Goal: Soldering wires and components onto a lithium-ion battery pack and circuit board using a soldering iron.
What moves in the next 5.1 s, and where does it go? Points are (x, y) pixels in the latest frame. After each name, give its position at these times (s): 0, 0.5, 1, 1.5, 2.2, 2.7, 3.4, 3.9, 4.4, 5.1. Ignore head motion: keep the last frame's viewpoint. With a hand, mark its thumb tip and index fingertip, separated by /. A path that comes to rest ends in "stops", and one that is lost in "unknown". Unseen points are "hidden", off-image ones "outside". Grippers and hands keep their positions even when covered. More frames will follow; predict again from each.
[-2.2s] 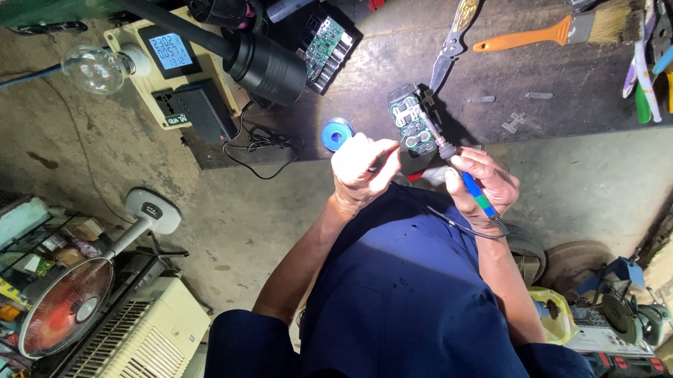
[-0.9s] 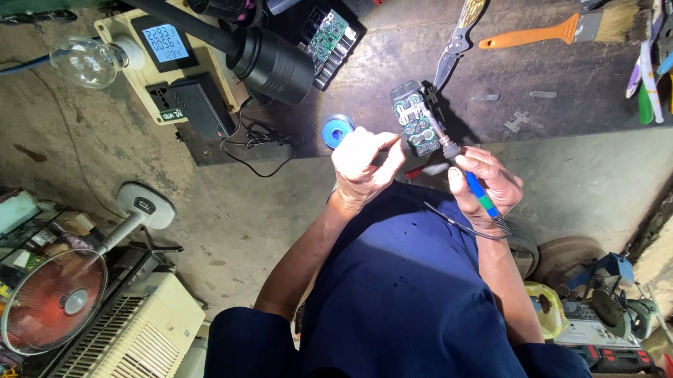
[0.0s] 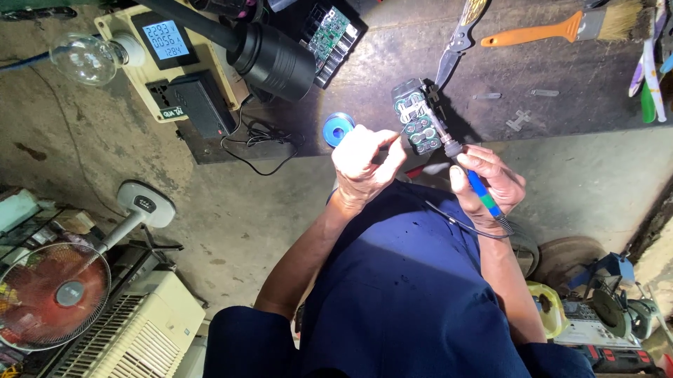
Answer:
folding knife with gold handle: (461, 36) (461, 36) (461, 36) (461, 36) (461, 36) (461, 36) (461, 36) (461, 36) (470, 13) (360, 119)
left hand: (399, 136)/(397, 137) (401, 135)/(401, 135) (403, 133)/(400, 133) (402, 132)/(399, 132) (403, 130)/(399, 129) (319, 109)/(323, 109) (406, 136)/(406, 131) (439, 43)/(435, 42) (459, 30)/(451, 8) (399, 121)/(372, 121)

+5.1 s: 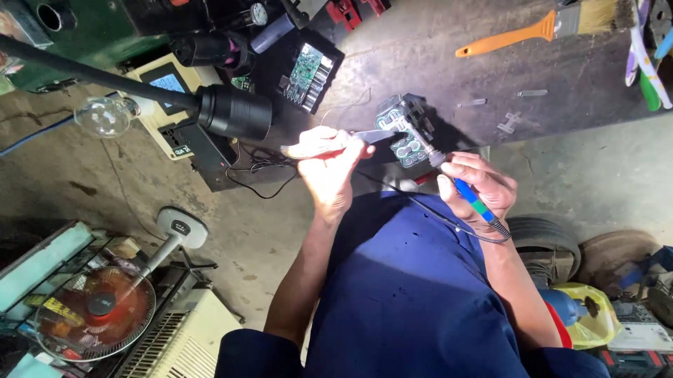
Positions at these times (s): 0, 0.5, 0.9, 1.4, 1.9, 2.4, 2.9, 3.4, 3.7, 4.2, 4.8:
blue-handled soldering iron: (449, 172) (448, 174) (448, 174) (449, 174) (454, 175) (467, 175) stops
folding knife with gold handle: (336, 144) (346, 145) stops
left hand: (374, 142)/(348, 145) (371, 138)/(350, 129) (379, 134)/(361, 134) (381, 136)/(357, 134) (382, 137)/(355, 136) (384, 135)/(360, 134) (382, 134)/(356, 133) (382, 133)/(355, 133) (383, 133)/(353, 134) (389, 134)/(357, 137) (380, 134)/(350, 134)
right hand: (439, 174)/(445, 167) (439, 176)/(446, 170) (438, 177)/(445, 170) (441, 179)/(446, 171) (447, 183)/(451, 172) (461, 184)/(468, 173) (464, 183)/(470, 174) (463, 185)/(470, 176) stops

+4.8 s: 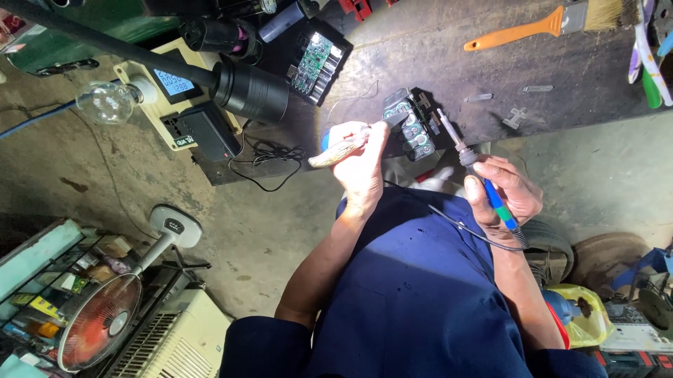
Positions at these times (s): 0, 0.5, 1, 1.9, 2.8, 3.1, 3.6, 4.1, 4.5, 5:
blue-handled soldering iron: (476, 170) (504, 171) (518, 179) (505, 178) (467, 147) (473, 148) (465, 145) (463, 143) stops
folding knife with gold handle: (354, 141) (425, 34) (432, 36) stops
left hand: (388, 125)/(357, 124) (438, 58)/(425, 60) (387, 74)/(391, 72) (394, 147)/(388, 128) (404, 120)/(428, 95) (399, 119)/(423, 99) (387, 146)/(398, 115) (397, 127)/(406, 119) (401, 121)/(401, 118) (398, 120)/(394, 115)
right hand: (469, 180)/(477, 168) (505, 185)/(502, 168) (514, 189)/(514, 175) (499, 185)/(498, 174) (423, 172)/(460, 144) (426, 169)/(469, 146) (423, 173)/(460, 146) (422, 168)/(456, 141) stops

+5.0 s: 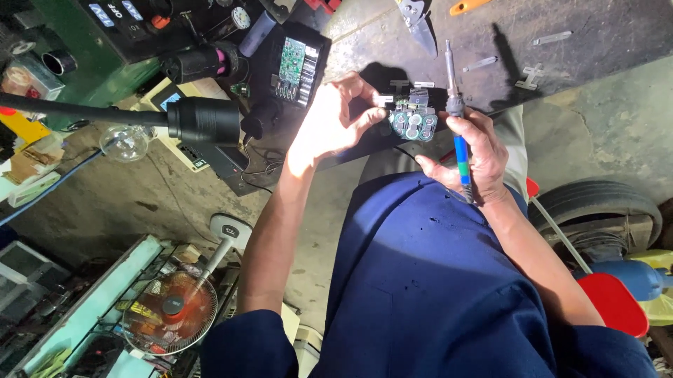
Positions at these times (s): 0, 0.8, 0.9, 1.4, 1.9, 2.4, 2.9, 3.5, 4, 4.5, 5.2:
blue-handled soldering iron: (457, 121) (560, 157) (573, 160) (621, 122) (566, 120) (569, 156) (555, 142) (562, 135) (535, 154) (518, 155) (511, 152)
lithium-ion battery pack: (407, 114) (384, 121) stops
H-shaped nickel strip: (530, 77) (530, 77) (530, 77) (535, 72) (491, 112) (495, 135) (451, 135) (448, 118) stops
left hand: (383, 111)/(379, 106) (399, 165)/(403, 154) (451, 190)/(451, 185) (554, 96)/(532, 73) (478, 128)/(475, 123) (519, 149)/(487, 140) (445, 163)/(444, 156) (282, 158)/(279, 153) (439, 161)/(436, 163) (432, 159)/(431, 164) (431, 157)/(429, 161)
right hand: (422, 155)/(450, 123) (515, 175)/(556, 155) (535, 171)/(571, 156) (592, 129)/(619, 121) (549, 143)/(565, 127) (550, 164)/(565, 162) (554, 153)/(557, 148) (563, 154)/(560, 143) (526, 163)/(538, 141) (510, 154)/(516, 146) (502, 150)/(510, 141)

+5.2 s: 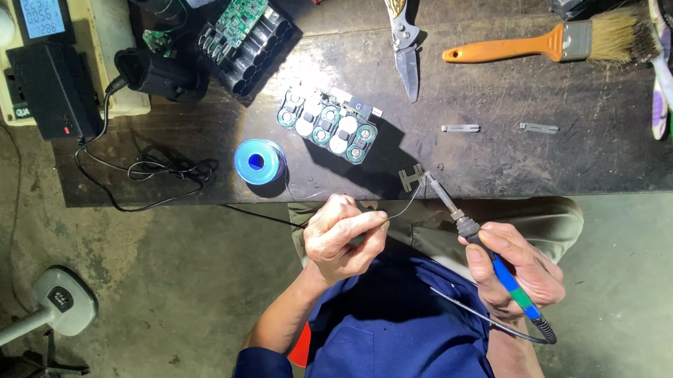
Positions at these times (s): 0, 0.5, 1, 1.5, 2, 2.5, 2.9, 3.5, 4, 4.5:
blue-handled soldering iron: (484, 248) (484, 249) (485, 248) (483, 248) (485, 248) (522, 253) (518, 240) (540, 250) (637, 277) (608, 269)
blue spool of solder wire: (259, 162) (259, 162) (259, 162) (259, 162) (259, 162) (259, 162) (259, 162) (250, 147) (515, 193) (560, 157)
left hand: (383, 216)/(382, 214) (386, 215)/(385, 211) (386, 215)/(384, 211) (389, 213)/(387, 208) (394, 214)/(390, 207) (333, 217)/(333, 217) (263, 204)/(265, 208) (269, 166)/(225, 144) (517, 216)/(512, 206) (420, 205)/(407, 182)
right hand: (473, 242)/(484, 234) (473, 242)/(482, 234) (474, 241)/(481, 236) (475, 242)/(483, 236) (476, 243)/(485, 235) (531, 247)/(506, 237) (529, 254)/(520, 234) (543, 266)/(548, 245) (613, 317)/(634, 302) (600, 285)/(604, 290)

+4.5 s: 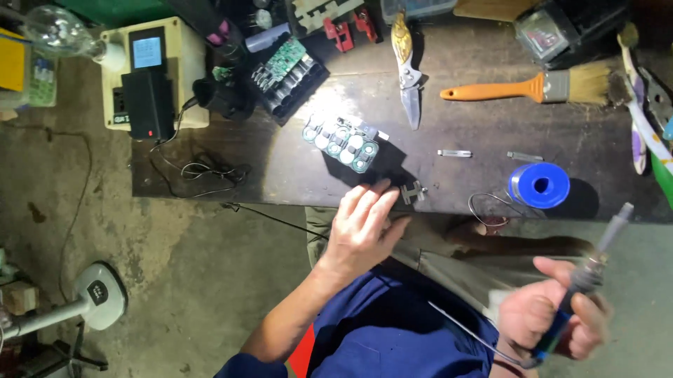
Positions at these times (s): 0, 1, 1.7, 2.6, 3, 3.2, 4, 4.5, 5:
blue-handled soldering iron: (580, 288) (483, 178) (476, 149) (451, 167) (441, 162) (425, 153) (411, 156) (418, 161) (421, 167)
H-shaped nickel strip: (413, 192) (345, 153) (351, 150) (346, 146) (350, 147) (352, 146) (355, 149) (352, 142) (353, 136)
left hand: (411, 215)/(399, 192) (325, 145)/(322, 147) (336, 142)/(331, 144) (341, 136)/(333, 139) (341, 135)/(332, 137) (340, 133)/(332, 137) (343, 137)/(336, 138) (330, 132)/(322, 127) (345, 146)/(343, 123)
right hand: (573, 302)/(576, 307) (464, 198)/(485, 186) (458, 167)/(462, 156) (440, 173)/(449, 161) (429, 166)/(438, 155) (408, 156)/(419, 144) (392, 159)/(402, 148) (397, 165)/(408, 154) (403, 173)/(412, 161)

